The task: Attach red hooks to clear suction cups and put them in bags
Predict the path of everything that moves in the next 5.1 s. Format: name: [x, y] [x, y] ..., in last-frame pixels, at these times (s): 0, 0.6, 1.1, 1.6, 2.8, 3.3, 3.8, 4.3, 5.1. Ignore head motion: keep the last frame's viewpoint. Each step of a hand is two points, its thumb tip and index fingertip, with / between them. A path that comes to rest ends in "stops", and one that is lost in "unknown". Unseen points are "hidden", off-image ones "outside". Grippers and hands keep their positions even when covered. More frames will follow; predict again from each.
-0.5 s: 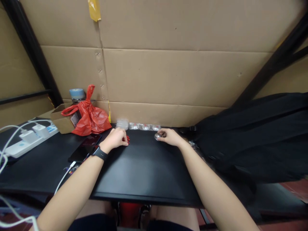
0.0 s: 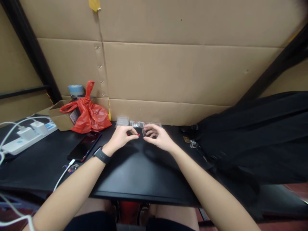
clear suction cup: [144, 132] [140, 132] [141, 133] [144, 141] [147, 147] stops
clear suction cup: hidden hidden hidden hidden hidden [160, 136] [159, 134] [150, 130] [140, 131]
small red hook: [139, 135] [138, 132] [140, 133] [146, 140] [148, 144] [149, 145] [149, 145] [149, 145] hidden
small red hook: hidden hidden hidden hidden hidden hidden [128, 133] [135, 131] [139, 131]
left hand: [139, 136]/[137, 136] [139, 133]/[140, 134] [140, 134]/[140, 134] [129, 128]/[129, 129] [135, 136]/[136, 132] [126, 138]/[125, 137] [129, 133]/[129, 134] [136, 133]/[136, 131] [142, 132]/[138, 128]
right hand: [145, 139]/[144, 129] [140, 140]/[142, 130] [142, 136]/[142, 138] [146, 142]/[148, 145] [149, 144]/[151, 146] [156, 141]/[156, 137] [160, 138]/[158, 134] [151, 135]/[152, 130] [140, 140]/[144, 133]

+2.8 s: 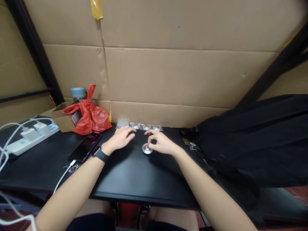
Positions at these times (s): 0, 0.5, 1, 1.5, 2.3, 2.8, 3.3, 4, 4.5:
clear suction cup: [147, 149] [148, 150] [148, 150] [148, 150] [148, 150] [148, 150] [148, 150] [146, 147] [143, 137]
clear suction cup: hidden [160, 138] [159, 136] [150, 132] [140, 132] [141, 134] [142, 141] [140, 139] [141, 137]
small red hook: [148, 146] [149, 147] [149, 147] [149, 147] hidden hidden hidden [148, 145] [145, 137]
small red hook: hidden hidden [129, 135] [135, 133] [139, 133] [140, 135] [143, 141] [138, 138] [139, 137]
left hand: [135, 137]/[136, 134] [126, 139]/[125, 139] [130, 135]/[130, 135] [136, 135]/[136, 133] [142, 134]/[137, 129] [140, 133]/[139, 130] [144, 144]/[144, 142] [138, 138]/[138, 139] [141, 137]/[140, 138]
right hand: [148, 146]/[150, 148] [156, 143]/[156, 139] [160, 140]/[158, 136] [151, 137]/[152, 131] [140, 141]/[144, 135] [143, 135]/[144, 139] [145, 138]/[145, 141] [148, 146]/[149, 148] [143, 136]/[145, 137]

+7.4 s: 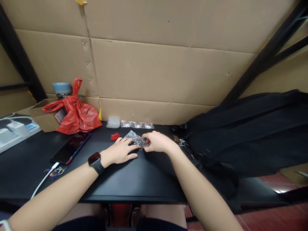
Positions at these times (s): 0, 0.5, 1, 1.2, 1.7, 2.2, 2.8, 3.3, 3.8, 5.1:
clear suction cup: [146, 142] [140, 142] [136, 141] [136, 140] [133, 135] [132, 137] [131, 139] [131, 139] [131, 138] [158, 129]
clear suction cup: [145, 142] [140, 142] [136, 141] [135, 140] [133, 135] [132, 136] [131, 139] [131, 138] [131, 138] [158, 129]
small red hook: [148, 142] [142, 142] [139, 141] hidden hidden hidden hidden hidden hidden hidden
small clear plastic bag: [135, 138] [132, 137] [131, 138] [130, 137] [132, 138] [133, 140] [131, 139] [131, 139] [131, 139] [159, 129]
left hand: [137, 156]/[141, 148] [136, 158]/[141, 150] [136, 157]/[140, 151] [135, 156]/[140, 150] [133, 151]/[137, 150] [126, 144]/[133, 134] [125, 139]/[127, 130] [127, 143]/[131, 128] [127, 138]/[127, 127] [112, 133]/[117, 131]
right hand: [146, 150]/[142, 142] [145, 147]/[138, 144] [140, 144]/[135, 137] [137, 141]/[135, 135] [136, 139]/[135, 135] [141, 143]/[136, 140] [137, 138]/[138, 141] [134, 141]/[132, 136] [135, 140]/[135, 132] [163, 135]/[157, 130]

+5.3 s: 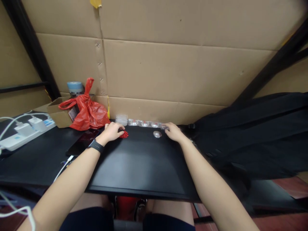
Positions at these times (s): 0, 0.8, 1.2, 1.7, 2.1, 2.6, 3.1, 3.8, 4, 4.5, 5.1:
clear suction cup: [157, 134] [157, 133] [156, 131] [141, 129] [139, 130] [141, 140] [143, 146] stops
clear suction cup: hidden hidden hidden hidden hidden hidden [157, 134] [156, 131] [149, 129] [140, 130] [140, 129]
small red hook: hidden [123, 132] [123, 126] [139, 130] [138, 130] [143, 138] [143, 145] stops
small red hook: hidden hidden hidden hidden hidden hidden hidden [129, 128] [132, 131] [138, 130] [138, 129]
small red hook: hidden hidden hidden hidden hidden hidden hidden hidden [131, 134] [137, 152] [137, 152]
left hand: [123, 132]/[125, 131] [124, 132]/[124, 133] [125, 126]/[125, 128] [139, 131]/[139, 132] [138, 130]/[140, 132] [131, 125]/[133, 125] [125, 133]/[125, 133] [128, 128]/[128, 129] [131, 131]/[131, 132] [138, 132]/[139, 130] [139, 130]/[138, 127]
right hand: [165, 131]/[161, 126] [157, 134]/[156, 130] [154, 132]/[154, 128] [141, 135]/[142, 127] [139, 134]/[141, 128] [144, 136]/[145, 138] [155, 137]/[155, 134] [155, 134]/[156, 129] [150, 134]/[150, 129] [140, 137]/[142, 128] [139, 137]/[142, 128]

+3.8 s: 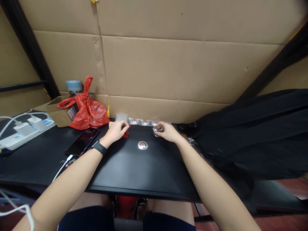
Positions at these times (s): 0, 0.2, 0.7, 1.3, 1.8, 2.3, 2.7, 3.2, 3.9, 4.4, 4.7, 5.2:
clear suction cup: [142, 146] [142, 146] [142, 146] [142, 146] [142, 146] [142, 146] [143, 146] [138, 143] [137, 143] [139, 138] [139, 131] [140, 131]
clear suction cup: [156, 130] [149, 128] [140, 129] [140, 128] [140, 129] [145, 133] [150, 136] [154, 137] [149, 143] [147, 137] [141, 131] [141, 131]
small red hook: [142, 145] [142, 145] [142, 145] [142, 145] [142, 145] [142, 145] [142, 144] [137, 141] [136, 141] [137, 138] [138, 131] [138, 131]
small red hook: [128, 127] [131, 130] [138, 129] [138, 128] [139, 129] [147, 133] [152, 134] [156, 135] [151, 141] [146, 136] [143, 132] [144, 132]
small red hook: hidden [130, 133] [137, 151] stops
left hand: [128, 127]/[128, 128] [131, 130]/[131, 131] [138, 131]/[139, 129] [138, 129]/[138, 126] [137, 130]/[138, 127] [137, 131]/[138, 132] [143, 144]/[143, 146] [137, 140]/[137, 142] [137, 139]/[136, 142] [137, 135]/[136, 139] [138, 131]/[138, 133] [138, 131]/[139, 133]
right hand: [156, 133]/[156, 128] [150, 133]/[150, 128] [140, 136]/[141, 127] [139, 136]/[142, 127] [140, 132]/[142, 132] [147, 133]/[149, 137] [153, 134]/[155, 138] [157, 136]/[159, 139] [151, 143]/[151, 143] [148, 135]/[148, 137] [142, 131]/[144, 132] [140, 133]/[139, 127]

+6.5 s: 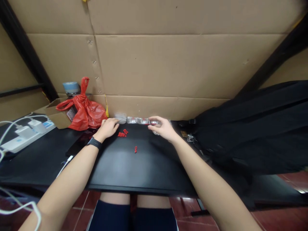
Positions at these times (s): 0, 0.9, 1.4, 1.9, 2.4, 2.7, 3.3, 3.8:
clear suction cup: [150, 123] [151, 128] [149, 135] [146, 133] [144, 131] [141, 132] [140, 129] [140, 136]
clear suction cup: [151, 123] [152, 128] [150, 135] [147, 133] [145, 131] [142, 132] [141, 129] [141, 136]
small red hook: [154, 123] [155, 127] [152, 135] hidden hidden hidden hidden hidden
small clear plastic bag: [120, 119] [141, 133] [140, 131] [141, 132] [142, 132] [141, 134] [140, 129] [140, 135]
left hand: [119, 125]/[121, 122] [144, 142]/[143, 142] [144, 148]/[147, 143] [144, 151]/[147, 145] [143, 146]/[145, 143] [133, 137]/[140, 134] [136, 132]/[134, 136] [137, 136]/[139, 135]
right hand: [149, 127]/[149, 120] [151, 134]/[149, 128] [148, 142]/[148, 137] [144, 138]/[143, 131] [145, 135]/[145, 132] [151, 137]/[145, 136] [146, 131]/[147, 134] [144, 136]/[138, 135]

